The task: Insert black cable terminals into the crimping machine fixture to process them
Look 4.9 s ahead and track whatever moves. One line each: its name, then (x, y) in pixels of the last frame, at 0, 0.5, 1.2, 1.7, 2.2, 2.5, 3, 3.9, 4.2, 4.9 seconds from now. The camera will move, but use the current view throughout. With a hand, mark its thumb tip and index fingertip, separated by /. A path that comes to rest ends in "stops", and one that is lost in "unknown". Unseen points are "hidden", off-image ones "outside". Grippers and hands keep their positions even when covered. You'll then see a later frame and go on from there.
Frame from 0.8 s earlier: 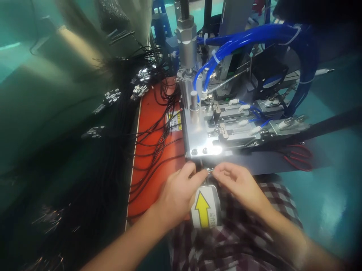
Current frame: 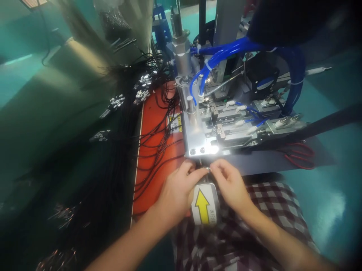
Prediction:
left hand: (195, 180)/(207, 172) (186, 177)/(198, 173) (182, 179)/(196, 173) (182, 178)/(195, 172) (192, 180)/(201, 172) (189, 180)/(205, 170) (190, 179)/(206, 170) (174, 179)/(184, 175) (176, 179)/(183, 175) (174, 196)/(181, 174)

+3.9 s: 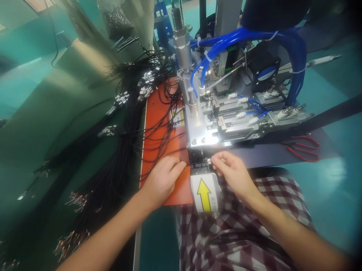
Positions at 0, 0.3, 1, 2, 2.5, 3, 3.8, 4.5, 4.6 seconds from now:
left hand: (177, 169)/(186, 166) (179, 169)/(186, 165) (177, 185)/(184, 165) (178, 185)/(187, 165) (193, 179)/(208, 161) (170, 185)/(179, 169) (172, 187)/(183, 170) (185, 183)/(202, 165) (189, 180)/(204, 164)
right hand: (210, 156)/(216, 164) (209, 157)/(216, 165) (212, 159)/(216, 166) (213, 162)/(218, 167) (214, 162)/(218, 166) (232, 171)/(232, 181) (214, 158)/(219, 168) (211, 157)/(214, 164) (211, 157)/(214, 163)

